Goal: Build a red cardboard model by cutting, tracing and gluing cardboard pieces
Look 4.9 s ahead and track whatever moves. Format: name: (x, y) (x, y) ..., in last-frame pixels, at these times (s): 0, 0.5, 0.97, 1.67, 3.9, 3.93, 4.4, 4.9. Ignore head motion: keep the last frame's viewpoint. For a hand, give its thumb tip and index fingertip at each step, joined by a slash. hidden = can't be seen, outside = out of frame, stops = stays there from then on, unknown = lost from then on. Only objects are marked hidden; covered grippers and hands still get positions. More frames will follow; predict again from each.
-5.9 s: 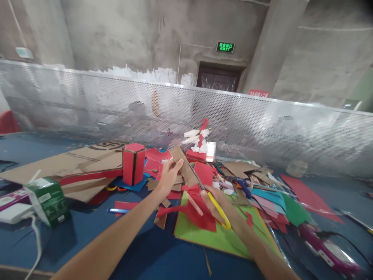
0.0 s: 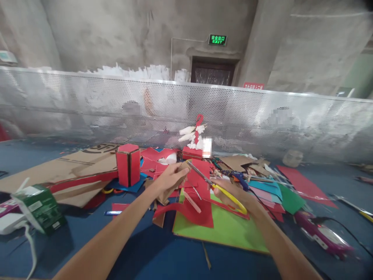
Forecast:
cardboard strip with green label: (174, 180) (172, 185) (171, 185) (169, 188) stops

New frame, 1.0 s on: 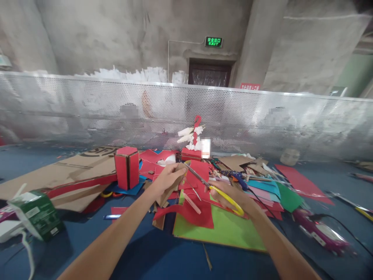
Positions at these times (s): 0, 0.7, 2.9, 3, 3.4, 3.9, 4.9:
yellow-handled scissors: (212, 188) (212, 188) (211, 187) (211, 187) (211, 188) (213, 185) (220, 203)
cardboard strip with green label: (170, 187) (169, 189) (167, 191) (167, 191) (167, 191) (167, 191) (206, 170)
left hand: (187, 170)/(184, 174) (186, 169)/(184, 176) (186, 168)/(183, 175) (186, 169)/(183, 175) (186, 169)/(182, 177) (186, 168)/(182, 174) (197, 192)/(202, 186)
right hand: (208, 192)/(212, 197) (206, 190)/(209, 197) (208, 192)/(205, 192) (208, 191)/(206, 192) (205, 191)/(207, 195) (208, 187)/(210, 188) (208, 174)/(208, 174)

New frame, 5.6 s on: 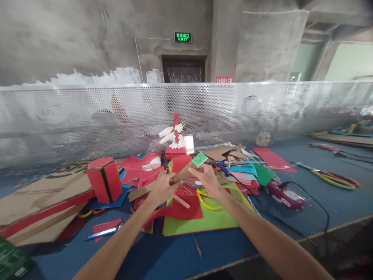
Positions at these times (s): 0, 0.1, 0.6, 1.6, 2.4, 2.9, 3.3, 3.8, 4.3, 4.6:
cardboard strip with green label: (189, 169) (189, 170) (185, 172) (180, 169) (177, 164) (160, 174) (163, 176) (165, 179) (134, 169) (135, 167)
left hand: (184, 182)/(180, 185) (182, 181)/(178, 184) (180, 179)/(178, 178) (174, 176)/(174, 175) (167, 170)/(163, 156) (176, 172)/(178, 176) unknown
right hand: (188, 169)/(189, 169) (190, 167)/(191, 166) (191, 167)/(193, 170) (191, 169)/(192, 166) (193, 170)/(192, 158) (188, 174)/(183, 167) (181, 182)/(183, 187) (182, 180)/(189, 189) (208, 201)/(203, 187) (205, 197)/(202, 188)

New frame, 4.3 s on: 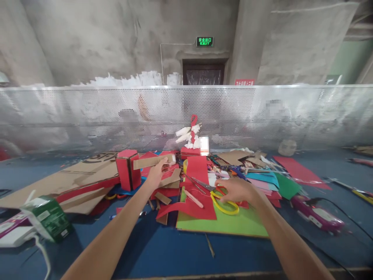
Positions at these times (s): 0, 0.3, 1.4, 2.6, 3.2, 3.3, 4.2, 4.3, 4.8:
cardboard strip with green label: (154, 162) (155, 160) (183, 167) (194, 164) stops
left hand: (169, 158)/(168, 161) (170, 160)/(169, 160) (171, 185)/(169, 177) (183, 168)/(183, 160) (183, 168)/(182, 163) (183, 168)/(182, 163) unknown
right hand: (222, 203)/(216, 188) (219, 199)/(215, 189) (196, 165)/(196, 163) (208, 164)/(209, 160) (208, 165)/(209, 160) (209, 165)/(208, 160) (205, 171)/(202, 158) (206, 171)/(203, 158) (202, 170)/(203, 156)

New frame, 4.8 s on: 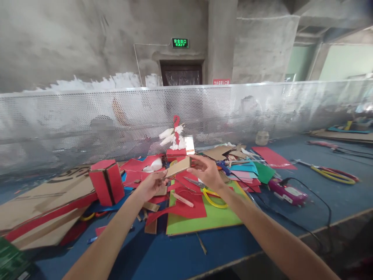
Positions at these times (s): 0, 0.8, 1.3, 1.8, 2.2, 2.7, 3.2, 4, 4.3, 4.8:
cardboard strip with green label: (178, 167) (181, 165) (184, 169) (184, 170) (188, 170) (188, 171) (202, 191) (199, 200) stops
cardboard strip with white barcode label: hidden hidden hidden hidden hidden hidden (160, 186) (182, 175) (182, 173) (187, 173)
left hand: (166, 173)/(168, 172) (169, 169)/(168, 167) (176, 175)/(170, 175) (176, 174)/(175, 172) (182, 184)/(178, 182) (179, 181)/(177, 180) (155, 196)/(158, 190) (183, 183)/(185, 178) (181, 182)/(182, 179) (159, 164)/(161, 157)
right hand: (187, 171)/(187, 156) (193, 166)/(191, 152) (192, 167)/(192, 157) (194, 164)/(196, 160) (189, 169)/(191, 164) (188, 168)/(189, 162) (190, 176)/(191, 175) (188, 169)/(189, 169) (189, 166)/(192, 167) (190, 167)/(191, 161)

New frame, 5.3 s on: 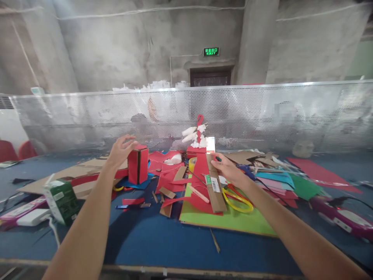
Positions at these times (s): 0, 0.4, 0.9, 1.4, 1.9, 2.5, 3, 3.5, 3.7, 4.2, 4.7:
cardboard strip with white barcode label: (213, 172) (222, 170) (215, 168) (204, 161) (205, 166) (202, 169) (200, 166) (200, 164) (202, 161) (204, 171) (205, 174)
red hexagonal cardboard box: (138, 164) (143, 163) (185, 161) (190, 160) (196, 166) (190, 169) (188, 168) (188, 166) (188, 165) (165, 165) (172, 165)
long red paper strip with looped end: (90, 178) (88, 168) (141, 161) (149, 165) (156, 173) (141, 191) (139, 188) (141, 186) (138, 183) (114, 181) (126, 173)
left hand: (138, 142)/(137, 140) (153, 157)/(146, 140) (190, 170)/(186, 149) (194, 171)/(185, 151) (198, 162)/(189, 145) (192, 153)/(184, 150) (191, 151)/(183, 147) (191, 151)/(182, 146) (189, 150)/(180, 144) (169, 152)/(164, 152) (178, 155)/(171, 146)
right hand: (210, 162)/(209, 156) (212, 159)/(211, 155) (208, 159)/(207, 156) (201, 168)/(201, 154) (203, 166)/(204, 152) (202, 166)/(199, 154) (199, 174)/(198, 153) (199, 174)/(198, 152) (202, 166)/(201, 151) (208, 174)/(204, 171) (206, 176)/(203, 176)

